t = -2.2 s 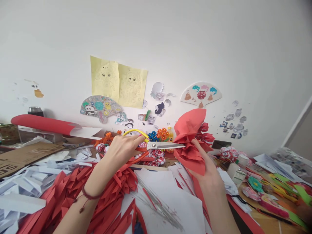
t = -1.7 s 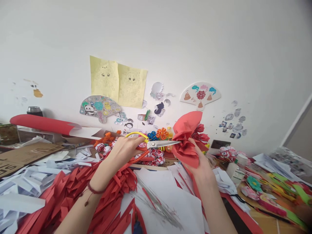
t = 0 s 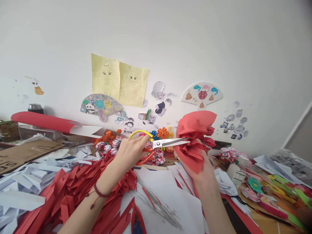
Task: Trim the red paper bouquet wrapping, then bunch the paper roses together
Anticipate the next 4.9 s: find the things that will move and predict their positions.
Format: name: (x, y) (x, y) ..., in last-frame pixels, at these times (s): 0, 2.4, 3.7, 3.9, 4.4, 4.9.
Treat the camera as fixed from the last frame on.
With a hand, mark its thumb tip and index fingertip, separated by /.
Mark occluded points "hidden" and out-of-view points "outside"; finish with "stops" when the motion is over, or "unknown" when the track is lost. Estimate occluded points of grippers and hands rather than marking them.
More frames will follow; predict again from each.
yellow and orange handled scissors: (157, 144) (147, 134) (159, 145) (156, 143) (167, 152) (169, 151)
red paper rose bouquet: hidden (204, 124) (226, 147) (234, 149) (235, 151) (214, 144)
left hand: (145, 145)/(146, 142) (148, 140)/(143, 143) (163, 150)/(157, 153) (160, 147)/(155, 151) (171, 160)/(161, 162) (173, 157)/(162, 160)

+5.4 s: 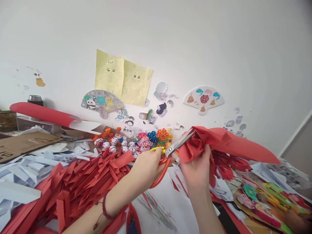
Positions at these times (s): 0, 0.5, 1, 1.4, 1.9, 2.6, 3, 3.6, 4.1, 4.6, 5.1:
yellow and orange handled scissors: (168, 151) (168, 152) (164, 154) (155, 154) (166, 180) (169, 169) (167, 170) (163, 179) (164, 175) (161, 180) (160, 185)
red paper rose bouquet: (214, 148) (214, 148) (207, 150) (214, 161) (248, 207) (222, 183) (220, 190) (215, 191) (216, 184) (217, 191) (213, 194)
left hand: (172, 157)/(160, 161) (171, 158)/(160, 163) (169, 160)/(157, 166) (160, 159)/(151, 165) (173, 195)/(159, 198) (171, 175)/(159, 175) (169, 176)/(155, 182) (165, 186)/(148, 191) (166, 186)/(153, 181) (160, 190)/(148, 184) (156, 196)/(145, 190)
right hand: (205, 140)/(195, 132) (205, 141)/(194, 132) (195, 141)/(189, 135) (202, 152)/(195, 147) (228, 184)/(210, 170) (211, 172)/(200, 163) (208, 178)/(199, 167) (210, 180)/(196, 168) (209, 177)/(194, 165) (209, 183)/(196, 170) (206, 186)/(193, 171)

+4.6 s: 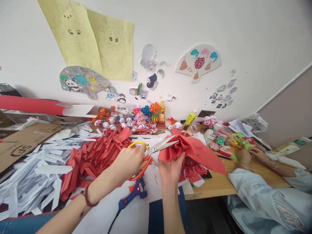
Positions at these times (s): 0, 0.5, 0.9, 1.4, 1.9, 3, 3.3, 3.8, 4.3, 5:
yellow and orange handled scissors: (151, 151) (150, 153) (150, 154) (149, 155) (148, 148) (150, 153) (150, 154) (150, 157) (150, 158) (150, 154)
left hand: (150, 157)/(142, 154) (148, 160)/(140, 158) (146, 160)/(140, 158) (149, 160)/(140, 158) (149, 156)/(141, 156) (145, 157)/(141, 153) (148, 160)/(141, 155) (148, 164)/(140, 160) (146, 164)/(140, 161) (151, 159)/(143, 159)

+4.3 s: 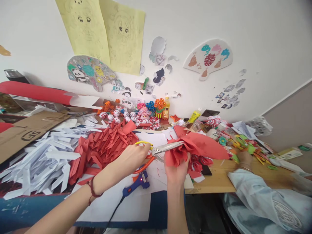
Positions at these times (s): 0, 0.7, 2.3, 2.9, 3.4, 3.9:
red paper rose bouquet: (190, 149) (188, 147) (185, 146) (184, 148) (181, 149) (180, 148)
left hand: (152, 156)/(145, 153) (156, 151)/(148, 152) (146, 152)/(143, 146) (142, 151)/(141, 147) stops
right hand: (188, 147)/(181, 141) (184, 143)/(179, 138) (183, 148)/(182, 145) (183, 149)/(181, 147) (181, 150)/(179, 147) (181, 148)/(181, 149)

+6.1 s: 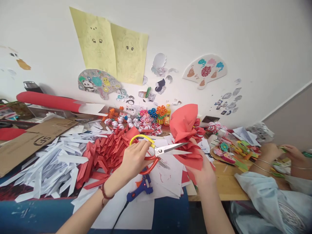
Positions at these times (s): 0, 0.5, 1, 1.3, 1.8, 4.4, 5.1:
yellow and orange handled scissors: (158, 151) (158, 148) (156, 147) (156, 146) (156, 146) (152, 147) (153, 147)
left hand: (155, 154)/(150, 147) (153, 148)/(149, 144) (151, 146)/(145, 144) (149, 144)/(145, 144) (149, 146)/(144, 142) (142, 146)/(141, 147) (143, 147)/(143, 147)

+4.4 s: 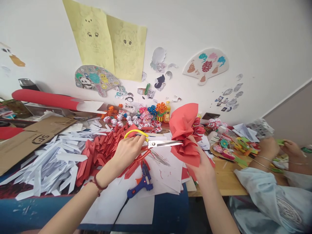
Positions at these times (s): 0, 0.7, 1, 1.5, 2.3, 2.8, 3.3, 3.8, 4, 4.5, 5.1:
yellow and orange handled scissors: (152, 144) (152, 144) (152, 145) (152, 145) (152, 146) (153, 147) (151, 149) (136, 158) (134, 160) (143, 163) (156, 158)
red paper rose bouquet: (187, 133) (185, 133) (186, 132) (184, 133) (184, 134) (184, 135) (196, 126) (197, 117) (198, 117) (213, 118) (198, 134)
left hand: (141, 143)/(140, 144) (142, 145)/(143, 145) (148, 148)/(144, 143) (148, 146)/(143, 142) (143, 146)/(142, 144) (145, 147)/(143, 145) (145, 151)/(145, 147) (137, 163)/(133, 158) (135, 166)/(132, 161) (143, 169)/(140, 162) (156, 163)/(150, 159)
right hand: (191, 142)/(188, 135) (192, 142)/(188, 136) (189, 147)/(189, 135) (183, 153)/(185, 136) (182, 155)/(185, 137) (186, 149)/(184, 139) (190, 125)/(185, 124) (181, 129)/(183, 126) (181, 128)/(184, 125) (191, 126)/(193, 122) (194, 141)/(184, 136)

